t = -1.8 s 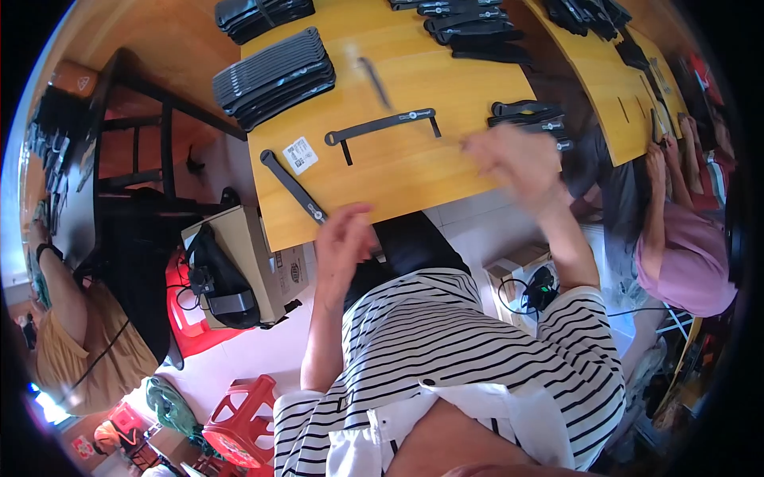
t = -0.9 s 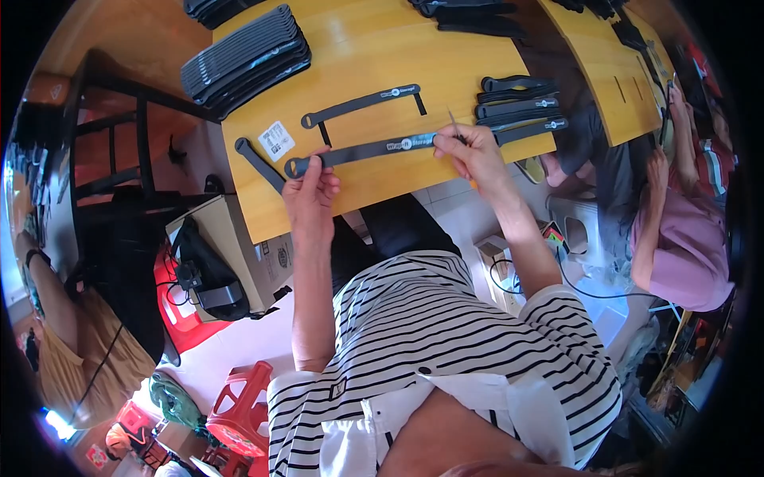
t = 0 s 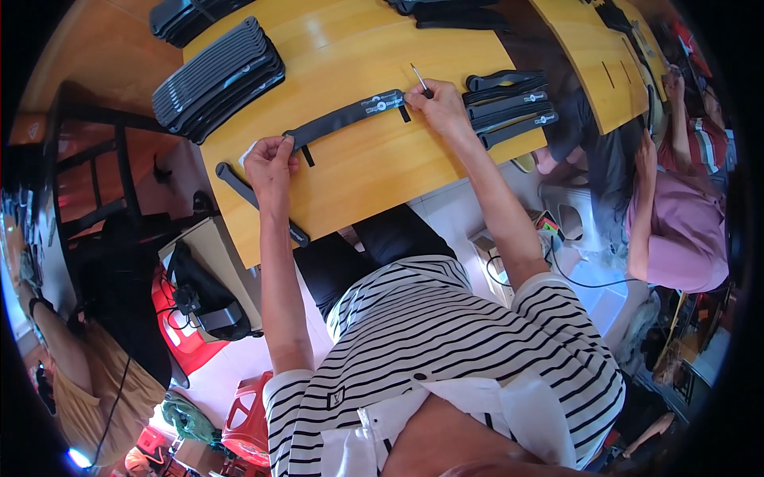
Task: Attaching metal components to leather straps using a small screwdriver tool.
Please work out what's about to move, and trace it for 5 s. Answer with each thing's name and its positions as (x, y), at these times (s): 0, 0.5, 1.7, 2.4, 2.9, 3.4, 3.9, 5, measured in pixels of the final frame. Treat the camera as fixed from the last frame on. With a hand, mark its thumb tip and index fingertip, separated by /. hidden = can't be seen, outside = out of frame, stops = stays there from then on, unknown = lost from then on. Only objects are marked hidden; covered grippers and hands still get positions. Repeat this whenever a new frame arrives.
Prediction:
small yellow-handled screwdriver: (429, 94) (423, 93) (421, 91) (417, 92) (416, 88) (404, 104) (390, 121) (357, 231)
layered black strap with white logo: (251, 196) (251, 196) (251, 196) (251, 196) (251, 196) (251, 196) (251, 196) (260, 212)
black strap with white logo: (345, 117) (343, 115) (344, 115) (343, 117) (343, 117) (348, 116) (343, 118) (334, 128)
left hand: (289, 136)/(288, 140) (288, 135)/(287, 141) (288, 135)/(287, 141) (289, 137)/(286, 144) (289, 137)/(282, 142) (345, 133)/(329, 105) (363, 149)/(337, 111) (299, 212)/(300, 204)
right hand: (407, 97)/(411, 100) (407, 96)/(410, 98) (406, 94)/(410, 97) (405, 94)/(411, 96) (405, 93)/(410, 94) (398, 105)/(391, 96) (392, 123)/(385, 104) (328, 227)/(327, 216)

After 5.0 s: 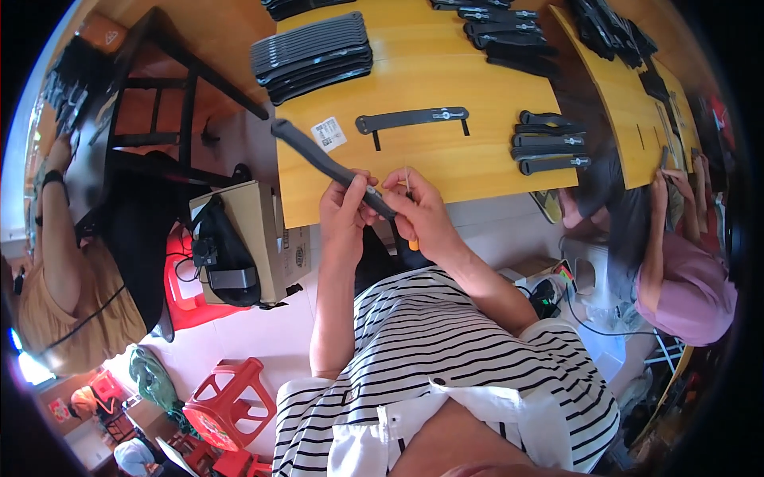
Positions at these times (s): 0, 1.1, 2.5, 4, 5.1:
small yellow-handled screwdriver: (411, 209) (423, 203) (423, 211) (423, 218) (450, 239)
layered black strap with white logo: (331, 167) (321, 152) (344, 152) (371, 155) (440, 180)
left hand: (364, 180)/(363, 176) (373, 166)/(376, 156) (377, 179)/(386, 174) (403, 203)/(400, 180) (430, 242)/(443, 218)
right hand: (387, 198)/(387, 190) (424, 206)/(407, 167) (429, 209)/(405, 188) (422, 222)/(403, 201) (434, 253)/(445, 250)

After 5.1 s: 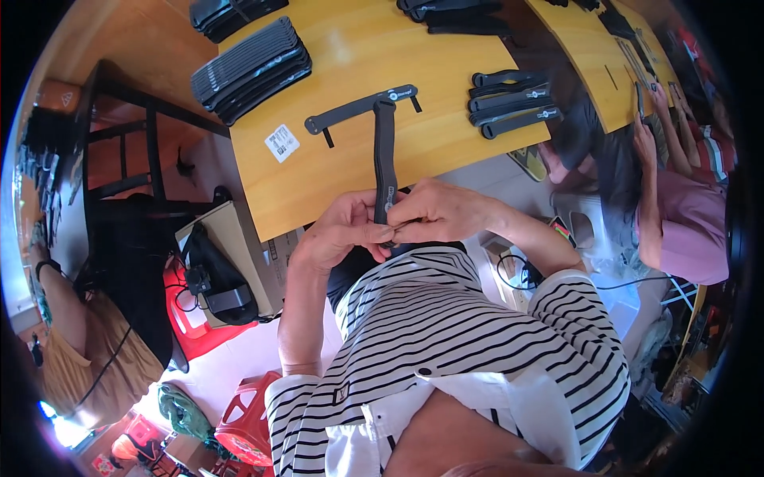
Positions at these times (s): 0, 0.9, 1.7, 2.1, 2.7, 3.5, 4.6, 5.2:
small yellow-handled screwdriver: (412, 222) (448, 121) (523, 19) (514, 55) (442, 156) (449, 104) (435, 96) (430, 94)
layered black strap with white logo: (384, 165) (410, 112) (256, 176) (277, 164) (280, 142) stops
black strap with white logo: hidden hidden (453, 25) (436, 10) (336, 184) (362, 123) (364, 108) (364, 107)
left hand: (389, 229)/(403, 202) (390, 146)/(409, 172) (270, 214)/(289, 211) (299, 198)/(281, 199) (339, 157)/(367, 154) (310, 140)/(309, 136) (313, 123)/(313, 127) (313, 123)/(312, 128)
right hand: (398, 239)/(410, 234) (426, 80)/(438, 98) outside (487, 44)/(488, 35) (425, 157)/(416, 149) (422, 104)/(426, 108) (418, 95)/(425, 98) (418, 92)/(425, 98)

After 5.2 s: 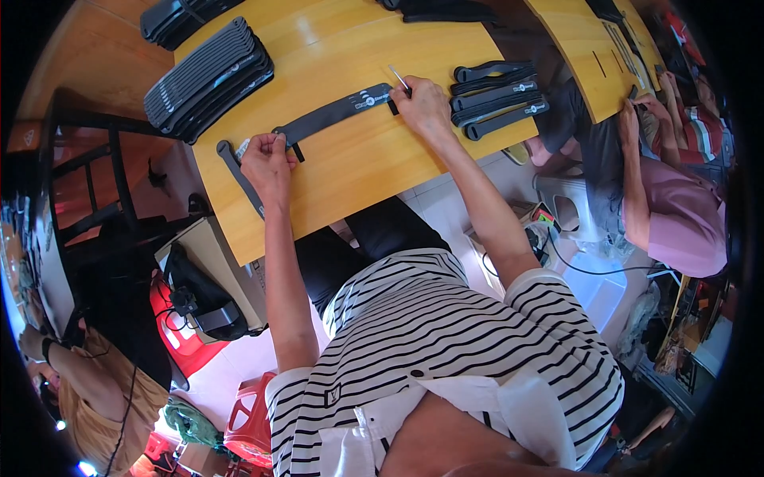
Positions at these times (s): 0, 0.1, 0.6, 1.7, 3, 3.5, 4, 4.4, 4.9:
small yellow-handled screwdriver: (407, 91) (407, 90) (403, 90) (387, 55) (384, 164) (360, 220) (362, 214) (366, 213) (373, 225)
layered black strap with white logo: (243, 181) (243, 181) (243, 181) (243, 181) (239, 211) (252, 213) (224, 225) (208, 234) (239, 292)
left hand: (281, 134)/(280, 138) (281, 134)/(280, 138) (281, 134)/(280, 139) (369, 121)/(342, 92) (267, 207)/(247, 208) (300, 196)/(308, 184) (285, 185)/(297, 177) (290, 187)/(291, 173) (322, 198)/(301, 187)
right hand: (394, 90)/(402, 95) (394, 90)/(402, 94) (393, 92)/(401, 93) (383, 60)/(389, 58) (375, 156)/(372, 151) (326, 212)/(327, 204) (359, 213)/(329, 186) (364, 212)/(333, 177) (356, 209)/(329, 176)

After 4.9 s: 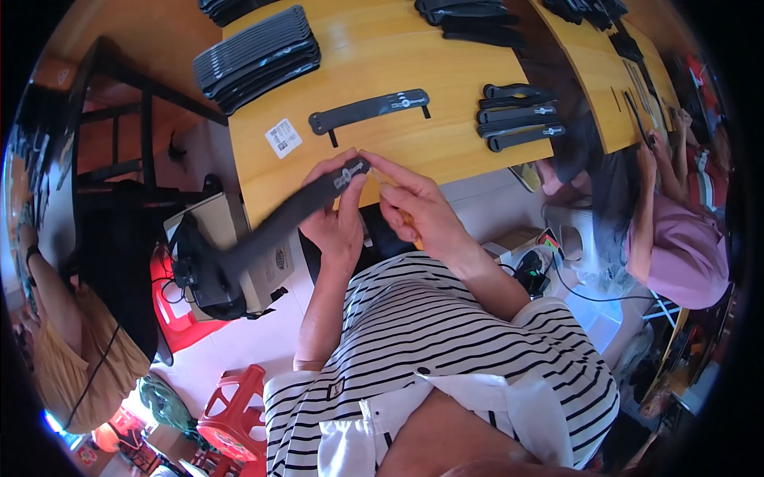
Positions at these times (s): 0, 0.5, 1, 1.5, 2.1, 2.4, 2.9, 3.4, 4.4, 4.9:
small yellow-handled screwdriver: (400, 209) (401, 220) (396, 191) (393, 193) (388, 196) (399, 200) (401, 204) (403, 209) (407, 213) (430, 211)
layered black strap with white logo: (290, 215) (312, 243) (279, 219) (275, 158) (296, 146) (310, 142) (326, 148) (327, 137) (339, 144) (379, 150)
left hand: (357, 174)/(341, 161) (369, 188)/(350, 172) (358, 180)/(347, 164) (327, 187)/(330, 174) (359, 186)/(352, 156) (364, 186)/(362, 158) (365, 187)/(369, 171) (370, 195)/(368, 165) (383, 215)/(384, 175) (391, 222)/(401, 197)
right hand: (387, 191)/(365, 158) (388, 191)/(366, 164) (392, 189)/(375, 162) (398, 212)/(358, 198) (401, 203)/(369, 172) (397, 203)/(370, 181) (402, 207)/(373, 178) (398, 212)/(370, 188) (403, 217)/(373, 196) (407, 227)/(407, 214)

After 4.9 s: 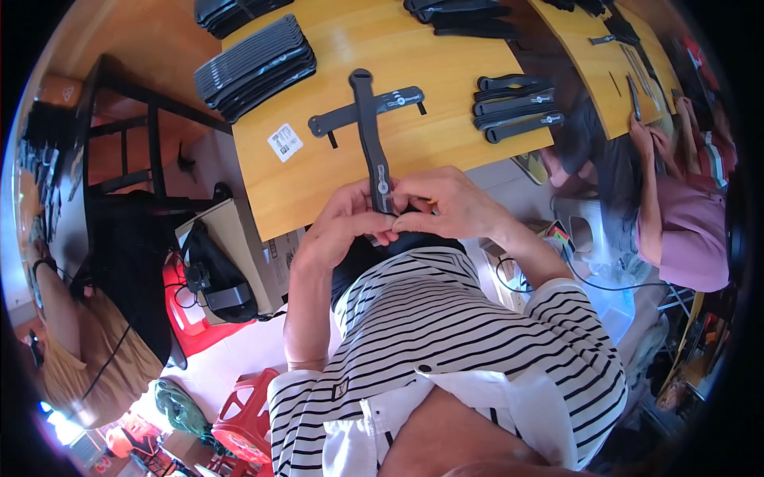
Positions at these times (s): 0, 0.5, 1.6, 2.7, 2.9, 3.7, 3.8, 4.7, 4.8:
small yellow-handled screwdriver: (427, 204) (426, 209) (456, 155) hidden hidden (462, 160) (465, 146) (447, 103) (443, 99)
layered black strap with white logo: (372, 145) (403, 154) (376, 133) (316, 190) (265, 186) (281, 168) stops
black strap with white logo: hidden hidden hidden hidden outside (392, 193) (386, 189) (368, 117) (366, 115)
left hand: (389, 216)/(399, 192) (405, 227)/(419, 201) (369, 176)/(389, 187) (310, 254)/(330, 265) (283, 222)/(296, 217) (357, 182)/(340, 152) (394, 196)/(392, 171) (321, 131)/(322, 135) (321, 130)/(321, 134)
right hand: (405, 220)/(405, 207) (415, 226)/(423, 232) (422, 161)/(437, 145) outside outside (439, 177)/(428, 168) (438, 166)/(428, 156) (424, 102)/(426, 106) (423, 99)/(425, 102)

